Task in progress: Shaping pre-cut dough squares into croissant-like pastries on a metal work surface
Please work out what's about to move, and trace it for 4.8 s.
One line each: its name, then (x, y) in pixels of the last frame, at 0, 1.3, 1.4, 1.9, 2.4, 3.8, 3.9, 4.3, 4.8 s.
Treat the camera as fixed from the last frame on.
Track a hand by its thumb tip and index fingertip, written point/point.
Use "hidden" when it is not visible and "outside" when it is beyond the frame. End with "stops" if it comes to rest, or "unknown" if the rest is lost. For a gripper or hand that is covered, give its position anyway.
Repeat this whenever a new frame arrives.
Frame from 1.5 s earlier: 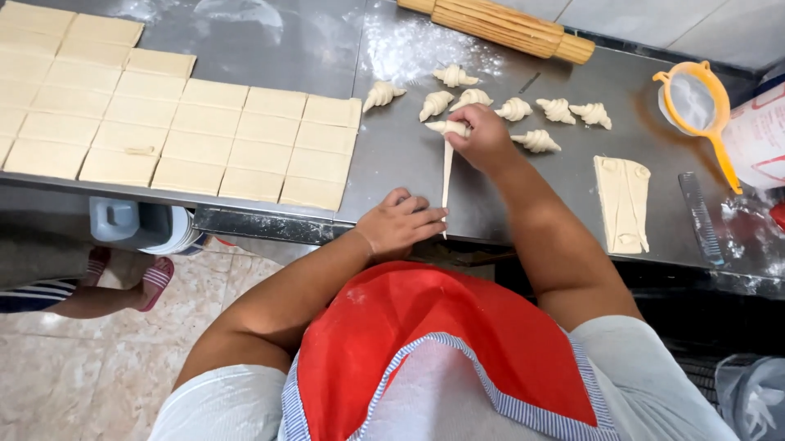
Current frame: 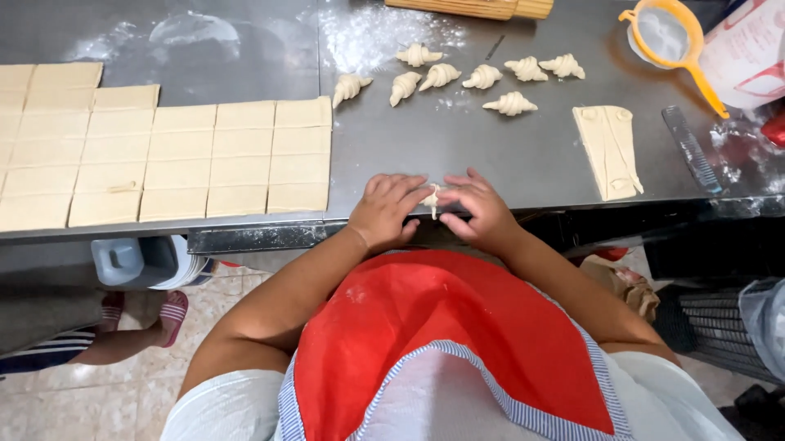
dough triangle rolled into a croissant: (433, 197) (450, 111) stops
dough triangle rolled into a croissant: (591, 138) (591, 138) (591, 138) (592, 141) (613, 143) (430, 211) (421, 188) (418, 172) (423, 167)
left hand: (418, 223)/(429, 189) (405, 211)/(401, 204) (407, 211)/(403, 206) (410, 207)/(407, 204) (437, 191)/(439, 182) (427, 191)/(424, 176) (419, 168)/(417, 137) (408, 143)/(409, 145) (419, 184)/(412, 143)
right hand: (438, 216)/(438, 196) (532, 96)/(533, 82) (576, 97)/(574, 88) (584, 129)/(592, 114) (605, 132)/(606, 111) (435, 183)/(438, 172) (431, 162)/(432, 147) (434, 148)/(433, 142) (438, 179)/(440, 148)

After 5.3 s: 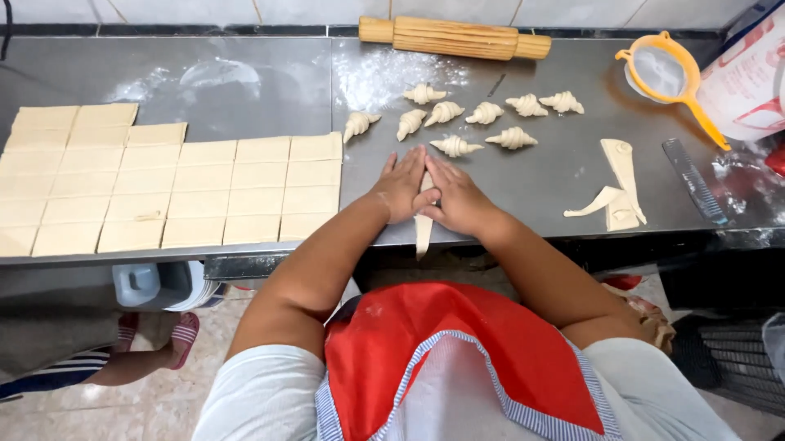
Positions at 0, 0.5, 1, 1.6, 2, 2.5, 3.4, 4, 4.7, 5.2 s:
dough triangle rolled into a croissant: (426, 198) (425, 210) (424, 220) (420, 230) (412, 195) (412, 158) (409, 172) (411, 198) (414, 228) (412, 247)
left hand: (442, 192)/(425, 152) (430, 231)/(419, 181) (437, 246)/(424, 190) (400, 266)/(410, 228) (407, 254)/(423, 232) (405, 252)/(423, 231) (400, 257)/(417, 243) (401, 260)/(415, 251) (387, 242)/(397, 229) (388, 240)/(390, 229)
right hand: (419, 212)/(428, 160) (434, 243)/(438, 189) (431, 254)/(436, 200) (426, 228)/(428, 216) (421, 197)/(422, 182) (419, 162)/(411, 145) (415, 178)/(416, 162) (419, 201)/(419, 178) (426, 230)/(431, 208) (411, 258)/(413, 235)

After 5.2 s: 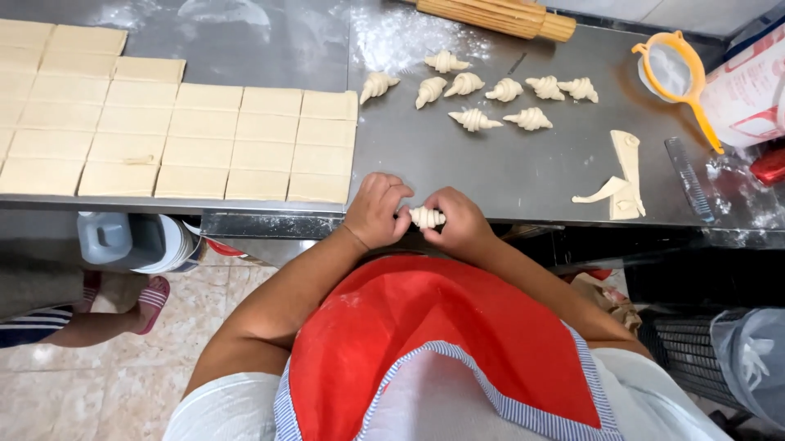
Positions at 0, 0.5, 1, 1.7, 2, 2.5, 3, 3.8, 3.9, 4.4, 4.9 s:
dough triangle rolled into a croissant: (426, 217) (392, 124) stops
dough triangle rolled into a croissant: (621, 197) (621, 197) (620, 187) (616, 188) (647, 156) (594, 173) (513, 248) (478, 281) (480, 280) (478, 189) (473, 180)
left hand: (405, 206)/(410, 195) (405, 206)/(401, 195) (404, 204)/(400, 197) (405, 193)/(405, 189) (495, 175)/(502, 164) (568, 204)/(573, 182) (519, 239)/(522, 209) (486, 279)/(485, 266) (485, 279)/(484, 268) (475, 178)/(476, 159) (465, 170)/(466, 161)
right hand: (423, 229)/(428, 205) (396, 137)/(402, 109) (611, 198)/(624, 188) (632, 191)/(627, 187) (688, 142)/(669, 112) (607, 200)/(623, 161) (513, 243)/(533, 210) (486, 266)/(493, 262) (486, 266)/(495, 262) (491, 177)/(493, 162) (490, 173)/(484, 156)

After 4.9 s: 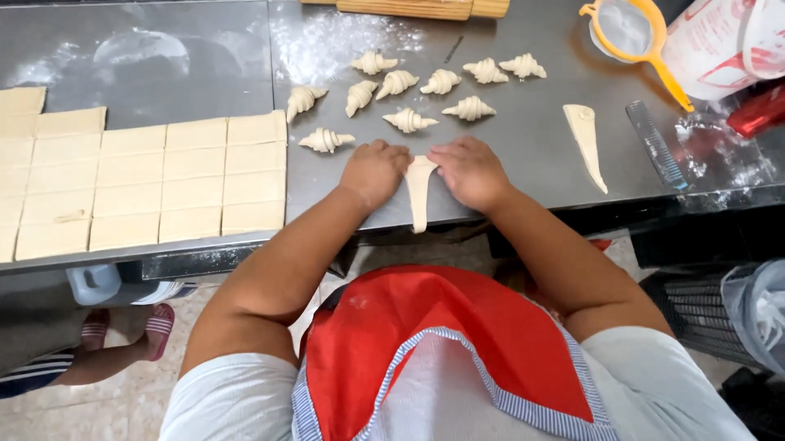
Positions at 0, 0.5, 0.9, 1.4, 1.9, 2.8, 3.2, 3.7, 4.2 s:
dough triangle rolled into a croissant: (418, 183) (418, 186) (418, 190) (418, 190) (419, 208) (414, 174) (422, 150) (416, 177) (420, 168)
left hand: (408, 173)/(410, 163) (410, 200)/(406, 161) (431, 196)/(417, 148) (422, 196)/(409, 150) (409, 267)/(409, 208) (403, 231)/(414, 198) (402, 231)/(416, 201) (400, 237)/(411, 224) (404, 240)/(408, 227)
right hand: (436, 171)/(428, 156) (439, 198)/(434, 161) (416, 198)/(419, 152) (426, 198)/(433, 157) (434, 237)/(435, 198) (419, 180)/(422, 166) (425, 153)/(428, 137) (422, 183)/(427, 165) (427, 170)/(432, 151)

